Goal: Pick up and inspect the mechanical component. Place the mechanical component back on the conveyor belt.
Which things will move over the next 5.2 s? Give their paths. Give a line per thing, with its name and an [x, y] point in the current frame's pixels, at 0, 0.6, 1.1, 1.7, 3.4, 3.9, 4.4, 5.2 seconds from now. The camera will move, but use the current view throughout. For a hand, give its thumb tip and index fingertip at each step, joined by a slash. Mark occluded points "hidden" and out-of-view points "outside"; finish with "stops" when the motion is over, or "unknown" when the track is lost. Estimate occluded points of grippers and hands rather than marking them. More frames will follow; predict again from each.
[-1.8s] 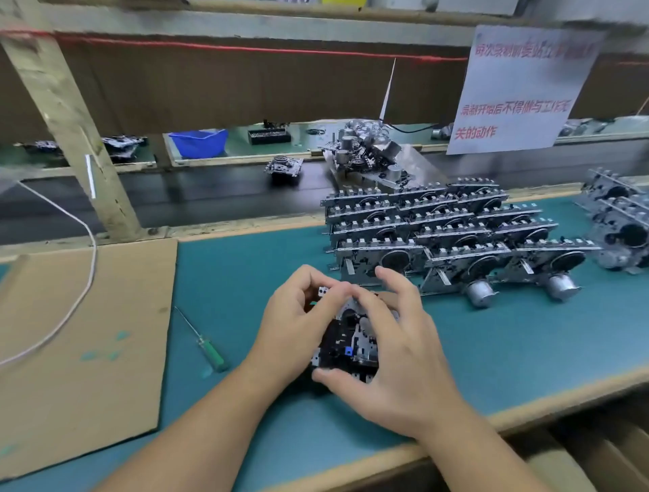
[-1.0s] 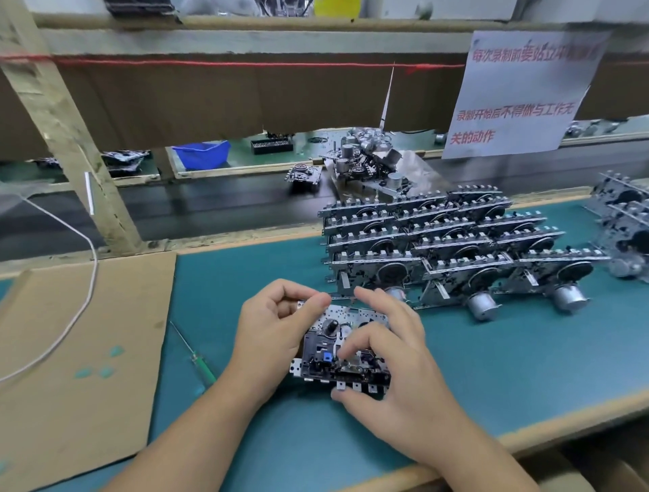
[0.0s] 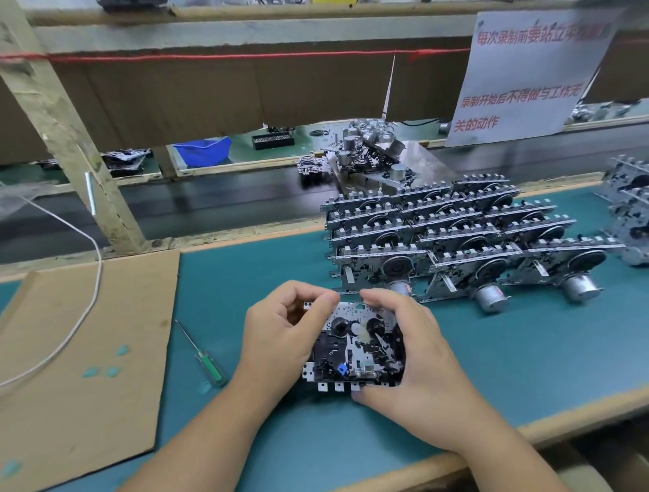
metal cassette mechanism: [353, 345] [350, 342] [345, 341] [343, 349] hidden [462, 330] outside [647, 216]
left hand: [331, 297]/[330, 300] [325, 289]/[323, 292] [324, 289]/[323, 289] [342, 313]/[336, 300] unknown
right hand: [355, 396]/[357, 301] [359, 392]/[360, 288] [373, 390]/[360, 304] [346, 405]/[363, 335] [143, 336]/[152, 329] [491, 362]/[478, 298] outside [631, 237]/outside

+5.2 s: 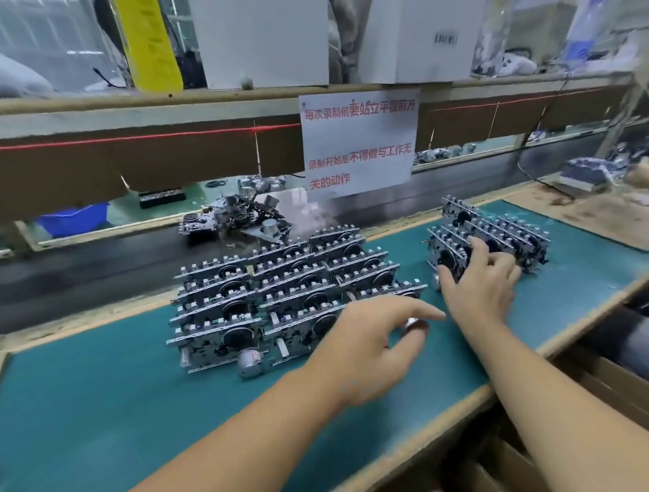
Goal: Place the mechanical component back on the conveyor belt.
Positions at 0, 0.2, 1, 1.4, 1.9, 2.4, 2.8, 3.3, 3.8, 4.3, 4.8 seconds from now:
metal cassette mechanism: [200, 223] [200, 223] [200, 223] [200, 223] [200, 223] [200, 223] [200, 223] [202, 242] [160, 178] [208, 414] [304, 364]
metal cassette mechanism: hidden hidden [258, 215] [246, 195] [173, 367] [154, 420] [159, 417] [127, 413] [158, 408] [137, 395] outside
metal cassette mechanism: hidden hidden [282, 228] [276, 208] [273, 409] [224, 438] [224, 438] [224, 438] [224, 438] [224, 438] [219, 457]
left hand: [414, 324]/[437, 310] [162, 281]/[177, 271] [166, 312]/[168, 324] [168, 315]/[171, 325] [143, 313]/[153, 323] [130, 409]/[173, 385] [169, 423]/[182, 374] [159, 447]/[174, 377] [202, 445]/outside [166, 436]/[170, 446] outside/[247, 410]
right hand: [444, 271]/[474, 247] [428, 237]/[447, 213] [251, 245]/[277, 210] [265, 235]/[263, 181] [239, 402]/[242, 410] outside/[79, 425] [179, 248]/[189, 232] [205, 238]/[200, 239] [164, 163]/[165, 176] [192, 370]/[200, 374] [320, 341]/[323, 339]

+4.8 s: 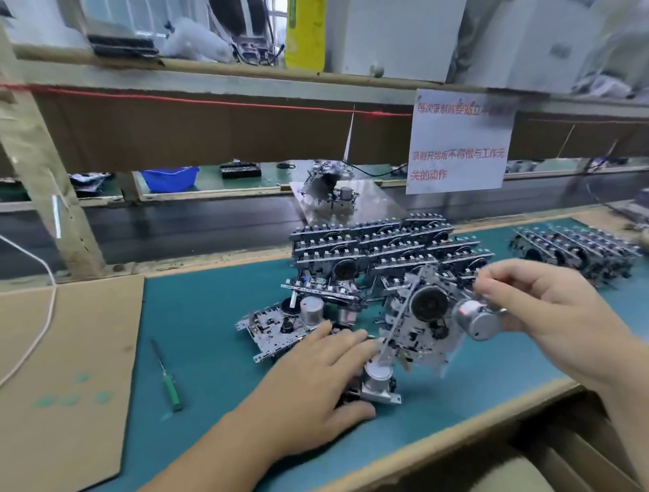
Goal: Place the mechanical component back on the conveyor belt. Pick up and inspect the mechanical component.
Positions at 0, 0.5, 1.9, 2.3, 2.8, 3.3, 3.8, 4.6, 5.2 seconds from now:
metal cassette mechanism: [431, 317] [432, 373] [368, 384] [379, 383] [380, 378] [376, 373] [362, 363] stops
metal cassette mechanism: [363, 377] [288, 370] [231, 331] stops
left hand: [380, 411]/[376, 348] [274, 376]/[278, 348] [333, 340]/[334, 334] [314, 345]/[319, 348] [346, 330]/[355, 332] [336, 325]/[343, 327] [322, 316]/[328, 315] [324, 319]/[329, 321] [323, 316]/[328, 316]
right hand: [482, 287]/[472, 290] [459, 326]/[448, 320] [341, 447]/[358, 324] [341, 437]/[359, 318] [347, 429]/[357, 318] [346, 422]/[365, 313] [351, 405]/[353, 368] [346, 399]/[354, 324] [352, 405]/[357, 325]

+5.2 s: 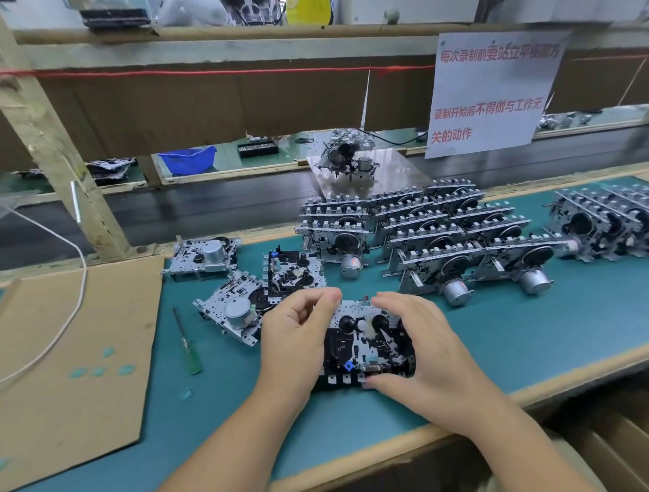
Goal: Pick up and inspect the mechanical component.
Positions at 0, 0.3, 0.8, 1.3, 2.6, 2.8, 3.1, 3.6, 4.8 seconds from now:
left hand: [333, 292]/[338, 291] [325, 290]/[330, 289] [324, 290]/[331, 291] [330, 289]/[330, 292] [333, 294]/[330, 306] [329, 293]/[330, 307] [329, 293]/[328, 305] [332, 293]/[332, 307] [328, 289]/[329, 294]
right hand: [364, 383]/[368, 301] [378, 378]/[375, 289] [391, 369]/[378, 287] [348, 399]/[367, 284] [351, 386]/[367, 343] [355, 387]/[371, 349] [358, 385]/[370, 351] [360, 390]/[371, 292] [384, 393]/[379, 288]

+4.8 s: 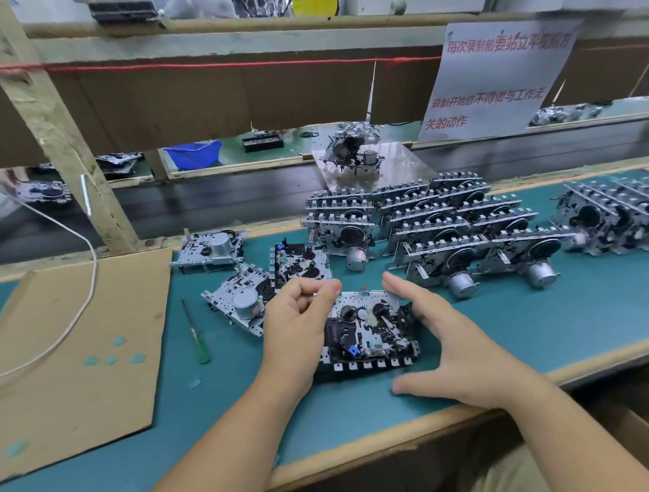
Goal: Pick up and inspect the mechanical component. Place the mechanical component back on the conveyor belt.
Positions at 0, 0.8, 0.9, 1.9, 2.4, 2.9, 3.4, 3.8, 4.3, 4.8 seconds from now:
metal cassette mechanism: [367, 331] [365, 340] [367, 341] [369, 345] [360, 348] [332, 332] [560, 329] [627, 218] [565, 208] [591, 212]
left hand: [334, 281]/[335, 285] [333, 292]/[359, 293] [340, 291]/[363, 293] [341, 317]/[369, 300] [336, 315]/[365, 299] [328, 302]/[345, 295] [450, 287]/[464, 285] [585, 320]/[586, 334] [559, 297]/[562, 313] [550, 293]/[555, 309]
right hand: [390, 383]/[385, 280] [399, 352]/[386, 319] [397, 351]/[382, 301] [373, 375]/[391, 382] [350, 328]/[351, 338] [300, 337]/[272, 280] [546, 344]/[566, 301] [608, 229]/[633, 240] [551, 216]/[573, 212] [581, 221]/[616, 231]

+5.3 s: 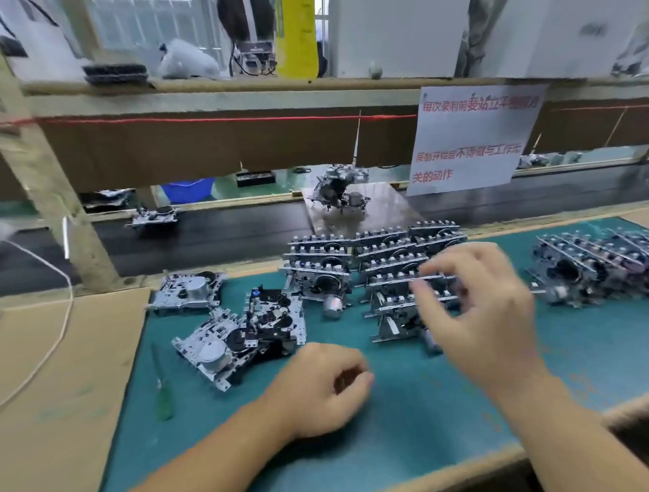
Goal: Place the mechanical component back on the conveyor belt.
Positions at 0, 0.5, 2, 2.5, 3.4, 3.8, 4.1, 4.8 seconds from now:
metal cassette mechanism: [275, 319] [268, 318] [285, 371] [289, 377] [310, 365] stops
left hand: [368, 374]/[361, 386] [284, 367]/[266, 387] [286, 324]/[290, 335] [279, 323]/[280, 340] [272, 323]/[306, 363] [288, 325]/[306, 316] [290, 326]/[305, 327] [274, 324]/[285, 326]
right hand: [421, 279]/[427, 266] [279, 332]/[279, 309] [253, 426]/[278, 303] [259, 432]/[272, 308] [300, 416]/[329, 316] [295, 419]/[323, 317] [293, 414]/[325, 318] [310, 423]/[322, 318]

